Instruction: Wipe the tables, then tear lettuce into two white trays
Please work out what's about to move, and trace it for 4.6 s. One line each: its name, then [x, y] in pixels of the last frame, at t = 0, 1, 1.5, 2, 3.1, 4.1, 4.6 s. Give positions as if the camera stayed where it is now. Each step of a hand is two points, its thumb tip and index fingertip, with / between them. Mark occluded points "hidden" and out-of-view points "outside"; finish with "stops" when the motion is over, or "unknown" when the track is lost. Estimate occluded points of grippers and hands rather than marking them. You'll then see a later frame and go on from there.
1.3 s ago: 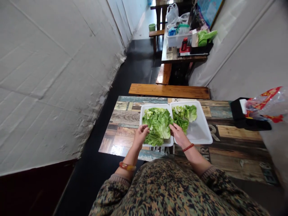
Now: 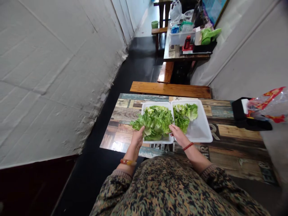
bunch of green lettuce leaves: [141, 122] [133, 122] [137, 123] [146, 121] [165, 119] [183, 124] [182, 124]
left hand: [146, 126]/[144, 125] [141, 126]/[138, 124] [143, 128]/[140, 125] unknown
right hand: [168, 126]/[167, 127] [163, 132]/[163, 131] [163, 128]/[164, 130] [155, 130]/[154, 123] [166, 125]/[167, 123] [182, 128]/[185, 119] [180, 133]/[179, 123]

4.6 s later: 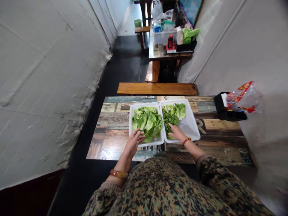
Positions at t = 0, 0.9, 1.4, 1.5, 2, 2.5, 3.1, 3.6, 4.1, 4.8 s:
large green lettuce leaf: hidden [142, 136] [140, 132] [142, 130] [137, 127] [174, 124] [174, 126] [171, 123] [170, 124] [170, 126]
left hand: [142, 131]/[140, 129] [129, 133]/[129, 132] [128, 134]/[128, 133] [130, 134]/[131, 132] [143, 133]/[143, 132] [150, 134]/[148, 129] [145, 133]/[144, 130] [144, 132]/[142, 129] [134, 130]/[133, 129] [149, 131]/[147, 124]
right hand: [171, 133]/[169, 123] [147, 142]/[144, 135] [146, 132]/[150, 134] [147, 130]/[150, 131] [150, 131]/[151, 126] [176, 127]/[176, 125] [179, 129]/[180, 124] [170, 132]/[168, 124] [170, 135]/[167, 128] [148, 131]/[149, 126]

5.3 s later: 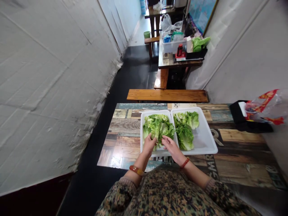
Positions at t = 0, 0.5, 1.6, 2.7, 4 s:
bunch of frilly lettuce leaves: [157, 130] [174, 126] [170, 131] [175, 129] [178, 127]
left hand: [157, 138]/[157, 137] [154, 138]/[154, 134] [156, 134]/[153, 133] [150, 140]/[150, 137] [151, 140]/[152, 137]
right hand: [162, 139]/[162, 137] [170, 132]/[171, 133] [168, 136]/[168, 137] [170, 135]/[170, 138] [174, 134]/[174, 137]

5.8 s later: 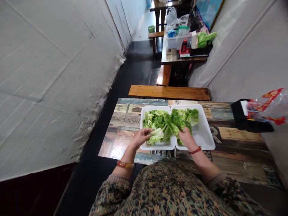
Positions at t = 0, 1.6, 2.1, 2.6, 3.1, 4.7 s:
bunch of frilly lettuce leaves: [176, 121] [143, 130] [145, 130] [147, 130] stops
left hand: [153, 136]/[153, 133] [147, 135]/[144, 134] unknown
right hand: [174, 128]/[174, 128] [159, 133]/[160, 128] [161, 133]/[162, 126] [168, 134]/[168, 133] [151, 142]/[152, 143] [157, 130]/[158, 125]

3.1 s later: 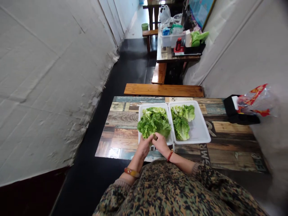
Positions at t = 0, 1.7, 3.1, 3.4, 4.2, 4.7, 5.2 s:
bunch of frilly lettuce leaves: [148, 126] [143, 125] [166, 117] [196, 114] [192, 122] stops
left hand: [151, 134]/[149, 130] [151, 130]/[149, 127] [159, 127]/[160, 128] [171, 131]/[166, 124] [167, 129]/[162, 124] [165, 129]/[161, 124] [161, 129]/[157, 125]
right hand: [151, 138]/[152, 139] [157, 126]/[157, 122] [158, 129]/[158, 126] [187, 124]/[185, 123] [192, 130]/[193, 130] [191, 133]/[192, 129] [191, 131]/[195, 125]

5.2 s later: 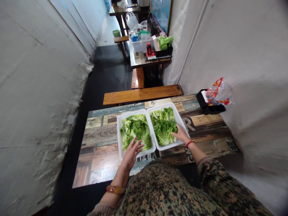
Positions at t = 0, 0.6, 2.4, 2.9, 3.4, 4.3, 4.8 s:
bunch of frilly lettuce leaves: [167, 129] [165, 130] [165, 130] [165, 130] [165, 130] [159, 130] [164, 127]
left hand: [139, 142]/[136, 137] [137, 142]/[135, 138] [138, 140]/[137, 137] [138, 140]/[137, 137] [136, 142]/[135, 139] [146, 138]/[145, 135] [156, 136]/[156, 132]

